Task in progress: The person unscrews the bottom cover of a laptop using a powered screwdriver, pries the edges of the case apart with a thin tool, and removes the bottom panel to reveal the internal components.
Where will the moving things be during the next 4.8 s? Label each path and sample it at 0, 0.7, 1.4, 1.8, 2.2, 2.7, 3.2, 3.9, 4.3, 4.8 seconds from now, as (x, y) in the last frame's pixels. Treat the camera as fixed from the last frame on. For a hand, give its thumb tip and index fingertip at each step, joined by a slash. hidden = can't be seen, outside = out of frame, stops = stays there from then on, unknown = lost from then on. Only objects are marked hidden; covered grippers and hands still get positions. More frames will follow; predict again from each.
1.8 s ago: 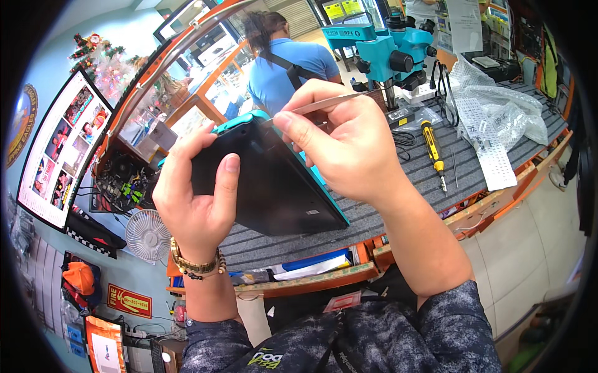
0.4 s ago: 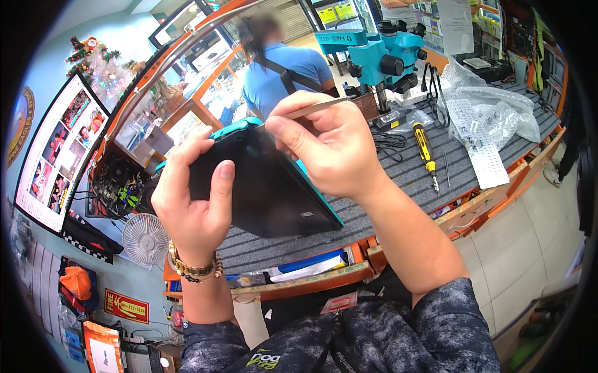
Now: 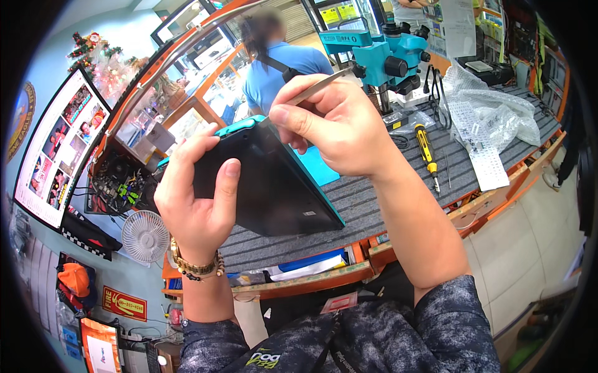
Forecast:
thin metal pry tool: (310, 91) (312, 95) (312, 102) (331, 131) (329, 145) (319, 152) (314, 148) (322, 167) (331, 181) (342, 199)
left hand: (233, 159)/(213, 138) (233, 159)/(213, 138) (231, 157)/(212, 139) (228, 155)/(212, 136) (223, 154)/(212, 139) (221, 156)/(208, 141) (222, 155)/(207, 138) (219, 153)/(209, 138) stops
right hand: (274, 110)/(274, 119) (273, 119)/(273, 124) (276, 120)/(275, 124) (297, 141)/(295, 148) (297, 154)/(295, 158) (291, 160)/(289, 163) (287, 156)/(286, 157) (297, 170)/(299, 172) (309, 184)/(310, 186) (321, 200)/(322, 202)

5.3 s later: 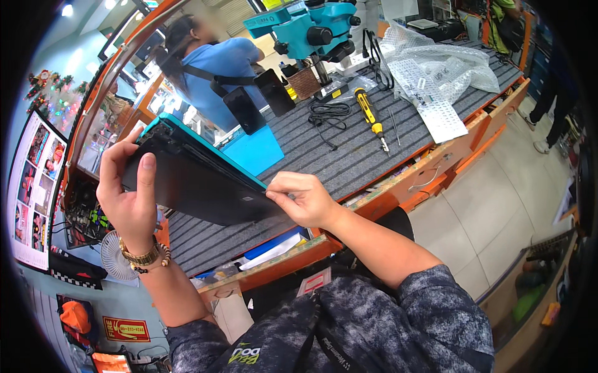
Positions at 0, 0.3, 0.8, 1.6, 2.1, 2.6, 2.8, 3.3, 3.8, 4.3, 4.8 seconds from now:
teal laptop: (201, 173) (200, 173) (205, 175) (210, 176) (212, 171) (211, 170) (210, 172) (209, 172) (210, 171) (187, 179) (183, 185)
dark laptop bottom cover: (197, 179) (195, 179) (200, 181) (205, 181) (206, 177) (206, 177) (205, 179) (203, 179) (203, 178) (184, 183) (182, 188)
thin metal pry tool: (288, 193) (294, 196) (297, 203) (305, 202) (303, 201) (302, 203) (300, 203) (298, 203) (298, 193) (356, 141) (359, 141)
left hand: (148, 155)/(137, 149) (146, 152)/(136, 148) (146, 150)/(137, 148) (149, 144)/(138, 141) (153, 138)/(139, 135) (155, 139)/(141, 137) (153, 141)/(139, 139) (150, 145)/(137, 143) (151, 143)/(137, 142) (156, 143)/(139, 141) (156, 137)/(143, 130)
right hand: (272, 195)/(274, 196) (279, 200)/(282, 200) (288, 207)/(292, 205) (296, 207)/(298, 205) (295, 208)/(295, 204) (295, 208)/(296, 205) (294, 208)/(295, 206) (293, 210)/(296, 208) (296, 203)/(300, 204) (358, 148)/(371, 139) (178, 106)/(169, 104)

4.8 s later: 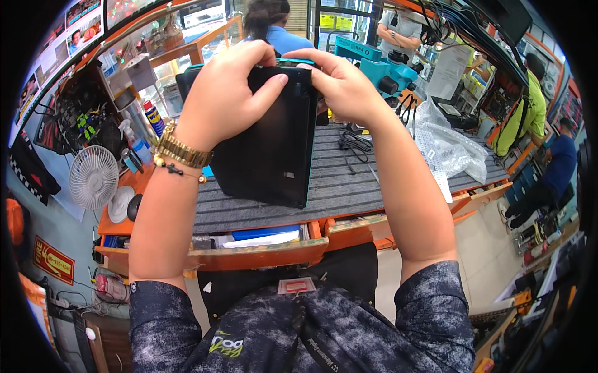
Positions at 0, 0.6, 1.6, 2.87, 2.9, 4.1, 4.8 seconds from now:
teal laptop: (262, 135) (286, 152) (296, 205) (295, 209) (294, 209) (288, 206) (285, 206)
dark laptop bottom cover: (259, 137) (285, 151) (297, 203) (295, 207) (295, 207) (289, 204) (287, 204)
left hand: (280, 79)/(268, 65) (283, 92)/(274, 74) (236, 187)/(232, 183) (269, 179)/(244, 184) (269, 179)/(244, 184) (251, 173)/(229, 180) (230, 184)/(228, 196)
right hand: (303, 71)/(286, 62) (348, 98)/(339, 91) (379, 207)/(371, 194) (362, 185)/(369, 196) (362, 185)/(368, 196) (364, 187)/(367, 201) (367, 187)/(371, 203)

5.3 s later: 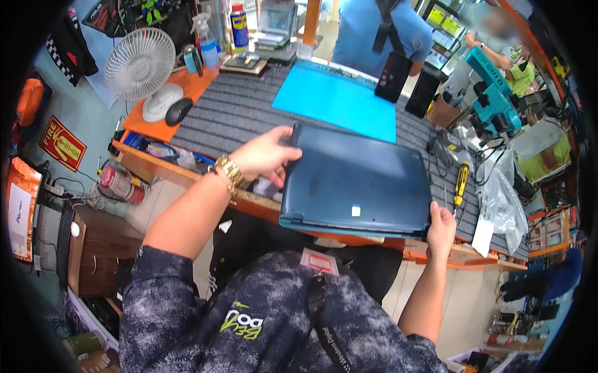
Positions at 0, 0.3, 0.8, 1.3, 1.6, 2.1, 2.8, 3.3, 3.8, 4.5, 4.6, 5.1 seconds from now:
teal laptop: (358, 182) (359, 182) (360, 185) (361, 194) (361, 194) (361, 199) (366, 192) (365, 191) (361, 197) stops
dark laptop bottom cover: (358, 178) (359, 179) (362, 177) (368, 175) (371, 177) (368, 176) (365, 148) (367, 146) (364, 169) (366, 173) (366, 172) (369, 165)
left hand: (302, 156)/(293, 139) (298, 156)/(290, 137) (299, 150)/(292, 136) (287, 167)/(303, 138) (294, 167)/(308, 143) (296, 161)/(308, 140) (286, 139)/(307, 128) (286, 140)/(308, 128) (297, 155)/(308, 139) (296, 160)/(308, 140) (296, 159)/(307, 139) (289, 144)/(314, 132)
right hand: (435, 204)/(429, 218) (437, 203)/(430, 215) (441, 202)/(435, 213) (460, 197)/(442, 205) (457, 202)/(439, 204) (399, 237)/(424, 222) (412, 223)/(437, 219) (413, 223)/(439, 216) (399, 232)/(423, 225) (381, 189)/(386, 181) (379, 187)/(384, 179) (382, 180)/(388, 171)

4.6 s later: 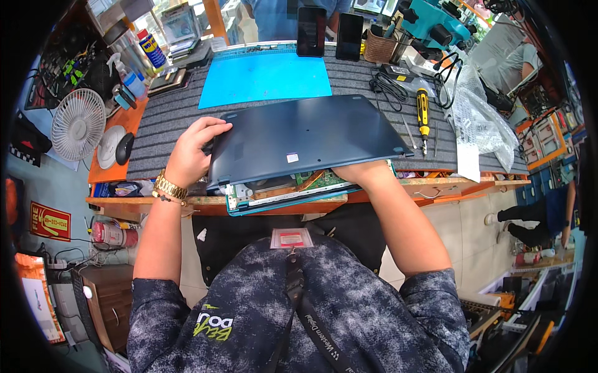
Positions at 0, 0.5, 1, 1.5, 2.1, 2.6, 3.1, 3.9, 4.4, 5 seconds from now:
teal laptop: (306, 160) (307, 161) (305, 160) (300, 158) (299, 155) (294, 161) (294, 159) (294, 160) (295, 160) (305, 158)
dark laptop bottom cover: (303, 135) (302, 127) (298, 108) (281, 79) (286, 49) (276, 44) (273, 48) (262, 52) (262, 43) (339, 27)
left hand: (228, 149)/(231, 127) (215, 138)/(232, 118) (215, 129)/(226, 110) (211, 108)/(212, 98) (216, 93)/(213, 84) (207, 93)/(205, 86) (211, 92)/(207, 84) (208, 92)/(205, 86) (202, 90)/(201, 89) (222, 88)/(236, 104)
right hand: (322, 145)/(326, 135) (321, 137)/(326, 126) (311, 140)/(328, 111) (321, 125)/(334, 104) (338, 102)/(332, 98) (335, 103)/(330, 103) (327, 106)/(321, 100) (327, 113)/(320, 102) (335, 122)/(326, 106) (398, 118)/(390, 90)

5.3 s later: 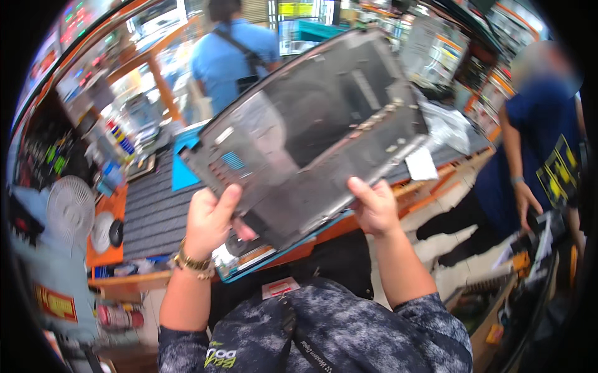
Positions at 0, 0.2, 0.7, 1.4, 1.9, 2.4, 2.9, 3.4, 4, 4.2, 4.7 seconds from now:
dark laptop bottom cover: (308, 135) (322, 165) (343, 199) (251, 189) (246, 181) (245, 184) (242, 185) (244, 173) stops
replacement laptop keyboard: (417, 152) (417, 152) (417, 152) (409, 144) (406, 141) (403, 127) (405, 150) stops
bubble wrap bag: (441, 123) (441, 123) (441, 123) (441, 123) (441, 123) (441, 123) (441, 123) (434, 121) (434, 117) stops
white labeled packet: hidden hidden (438, 126) (438, 126) (438, 126) (438, 126) (438, 126) (435, 129) (437, 126) (442, 125) (462, 118)
left hand: (234, 185)/(250, 197) (246, 201)/(266, 215) (270, 211)/(292, 213) (166, 221)/(185, 207) (165, 215)/(184, 201) (164, 215)/(183, 201) (162, 217)/(181, 201) (165, 208)/(183, 194) unknown
right hand: (353, 182)/(344, 170) (361, 197)/(350, 187) (397, 213)/(374, 205) (415, 161)/(430, 154) (420, 156)/(420, 150) (410, 163)/(412, 156) (419, 141)/(426, 134) (429, 136)/(436, 146) (435, 132)/(436, 134) (446, 127)/(446, 128) (467, 128)/(462, 127)

